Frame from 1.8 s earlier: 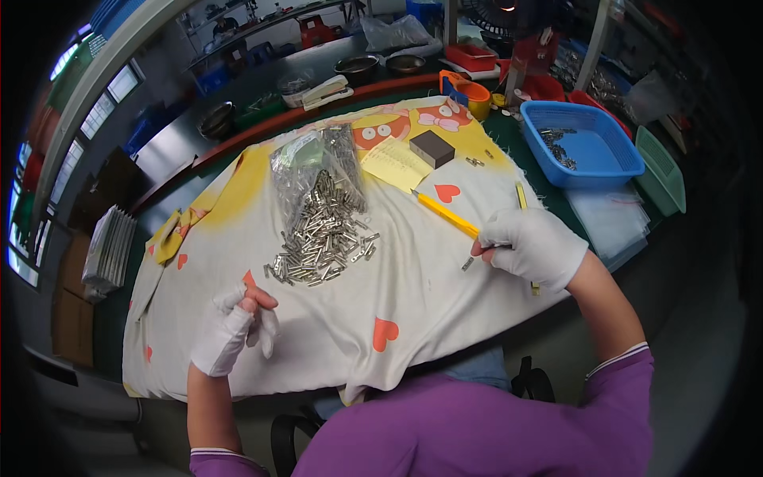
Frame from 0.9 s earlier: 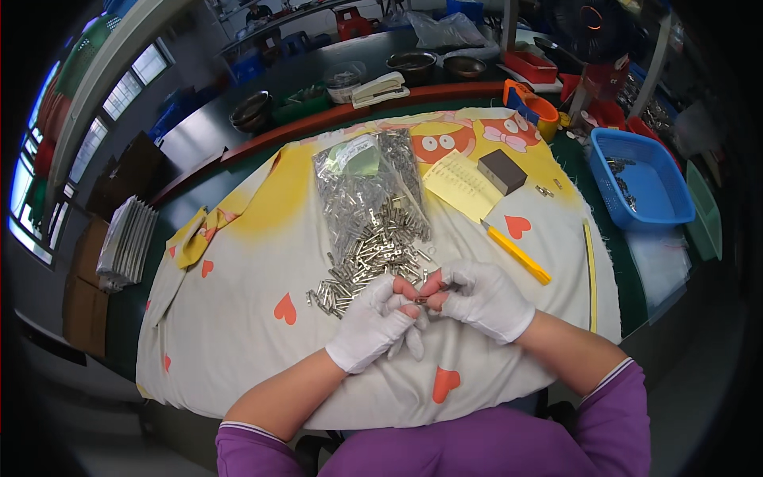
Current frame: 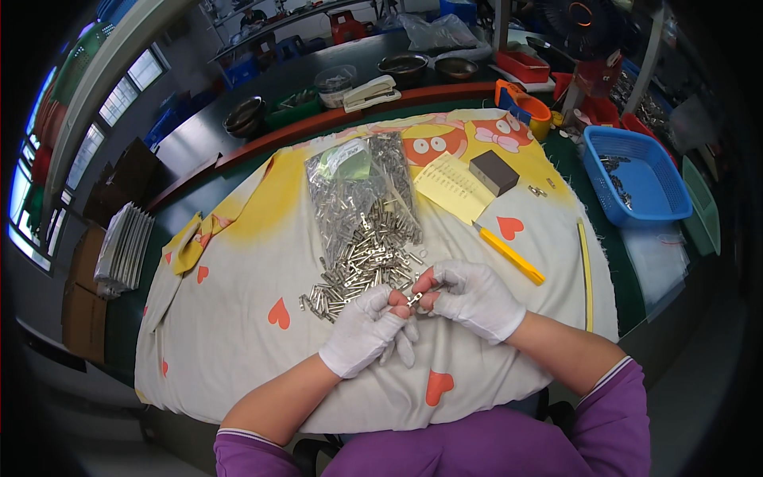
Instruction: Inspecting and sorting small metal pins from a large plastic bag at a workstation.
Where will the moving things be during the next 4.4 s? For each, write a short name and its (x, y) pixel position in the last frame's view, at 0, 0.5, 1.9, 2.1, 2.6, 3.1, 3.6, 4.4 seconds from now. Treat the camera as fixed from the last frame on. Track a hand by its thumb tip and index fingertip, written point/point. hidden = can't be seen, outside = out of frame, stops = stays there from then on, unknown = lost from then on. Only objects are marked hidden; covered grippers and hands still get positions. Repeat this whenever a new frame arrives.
left hand: (407, 305)/(408, 311) (401, 297)/(406, 320) (404, 299)/(406, 309) (362, 269)/(380, 275) (401, 297)/(400, 292) (401, 301)/(402, 306) (393, 288)/(401, 311) (395, 291)/(401, 310)
right hand: (425, 302)/(417, 290) (423, 301)/(414, 290) (431, 294)/(423, 282) (439, 287)/(435, 278) (437, 290)/(434, 280) (422, 302)/(418, 289) (417, 297)/(416, 287) (415, 299)/(417, 293)

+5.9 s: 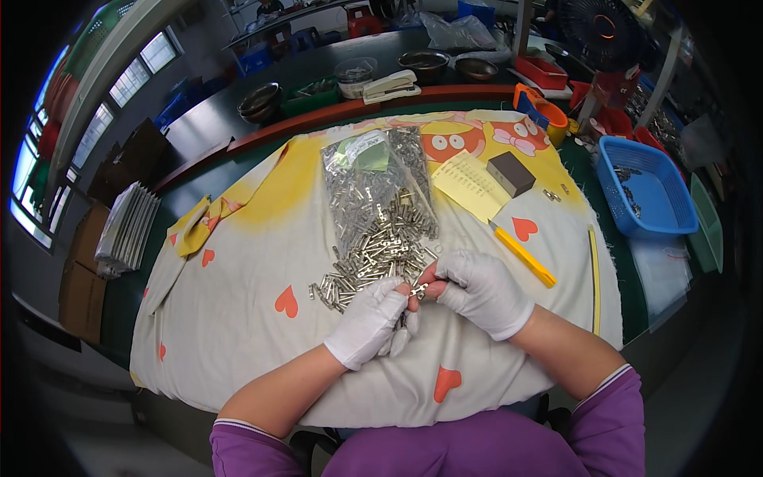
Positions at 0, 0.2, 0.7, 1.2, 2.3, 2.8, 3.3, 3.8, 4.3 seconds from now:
small metal pin: hidden hidden hidden hidden hidden hidden (442, 274) (419, 289) (418, 286)
left hand: (404, 281)/(412, 305) (405, 281)/(412, 304) (403, 280)/(410, 304) (402, 283)/(408, 291) (410, 285)/(410, 294) (406, 276)/(413, 298) (397, 275)/(401, 288) (412, 290)/(409, 294) (406, 277)/(411, 297)
right hand: (431, 291)/(429, 281) (431, 291)/(429, 280) (430, 293)/(429, 279) (440, 284)/(434, 276) (434, 286)/(438, 277) (430, 288)/(436, 281) (456, 270)/(456, 263) (429, 293)/(427, 282) (432, 287)/(431, 275)

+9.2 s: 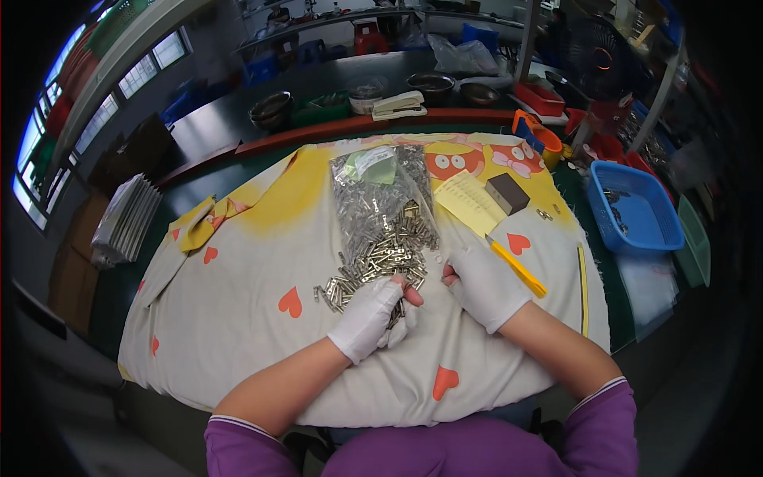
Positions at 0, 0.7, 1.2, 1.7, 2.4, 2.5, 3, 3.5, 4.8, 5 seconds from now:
small metal pin: hidden (421, 287) (420, 294) (422, 296) (420, 305) (421, 305) (422, 294) (420, 293) hidden hidden
left hand: (400, 276)/(413, 302) (413, 286)/(418, 312) (414, 289)/(417, 318) (411, 286)/(415, 313) (414, 304)/(417, 308) (415, 306)/(419, 307) (414, 292)/(419, 304) (408, 282)/(416, 304) (407, 282)/(407, 288) (416, 295)/(413, 300)
right hand: (453, 277)/(453, 270) (438, 295)/(431, 281) (434, 297)/(429, 286) (430, 302)/(426, 293) (439, 295)/(429, 276) (437, 302)/(430, 281) (433, 300)/(425, 286) (434, 297)/(431, 285) (440, 289)/(444, 283) (434, 296)/(438, 287)

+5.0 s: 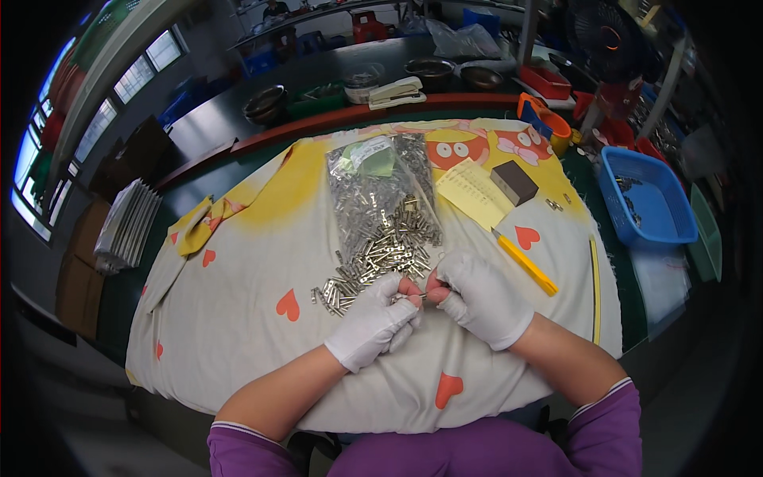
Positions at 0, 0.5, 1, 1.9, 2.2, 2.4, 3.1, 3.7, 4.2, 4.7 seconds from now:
small metal pin: hidden hidden hidden hidden (428, 291) (428, 288) (421, 294) (413, 299) hidden hidden
handful of metal pins: hidden hidden (400, 318) (384, 306) (385, 307) (387, 311) (394, 315) (400, 319) (388, 322) hidden
left hand: (418, 296)/(415, 300) (411, 293)/(415, 304) (407, 281)/(416, 304) (386, 273)/(403, 277) (389, 274)/(404, 279) (397, 274)/(407, 277) (410, 285)/(413, 299) (408, 284)/(415, 302) (408, 284)/(407, 291) (410, 291)/(412, 296)
right hand: (437, 296)/(441, 286) (437, 296)/(434, 284) (432, 302)/(421, 290) (439, 298)/(427, 279) (446, 290)/(447, 282) (448, 287)/(449, 281) (436, 295)/(438, 283) (428, 298)/(431, 288) (443, 291)/(447, 284) (436, 296)/(440, 284)

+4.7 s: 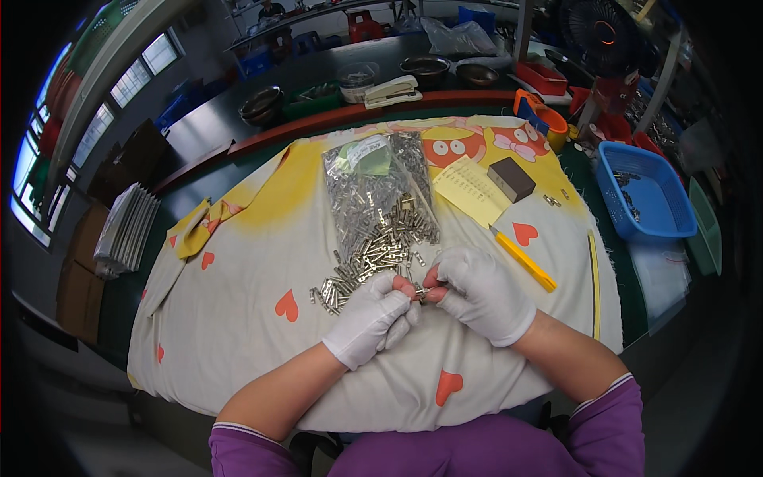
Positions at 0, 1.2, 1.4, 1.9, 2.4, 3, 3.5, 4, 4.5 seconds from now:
small metal pin: hidden hidden (427, 295) (421, 290) (418, 290) (425, 277) (548, 198) stops
handful of metal pins: hidden (386, 312) (388, 319) (394, 319) (399, 319) (401, 318) (390, 304) (388, 306) hidden
left hand: (408, 290)/(410, 294) (395, 277)/(405, 287) (403, 281)/(408, 289) (411, 292)/(412, 298) (406, 284)/(412, 306) (409, 283)/(414, 306) (395, 271)/(406, 285) (391, 272)/(399, 281) (414, 294)/(413, 299)
right hand: (434, 294)/(438, 282) (434, 294)/(433, 285) (440, 293)/(440, 286) (432, 296)/(432, 281) (431, 295)/(432, 281) (443, 278)/(443, 267) (533, 202)/(535, 199) (439, 289)/(437, 276) (439, 300)/(438, 286)

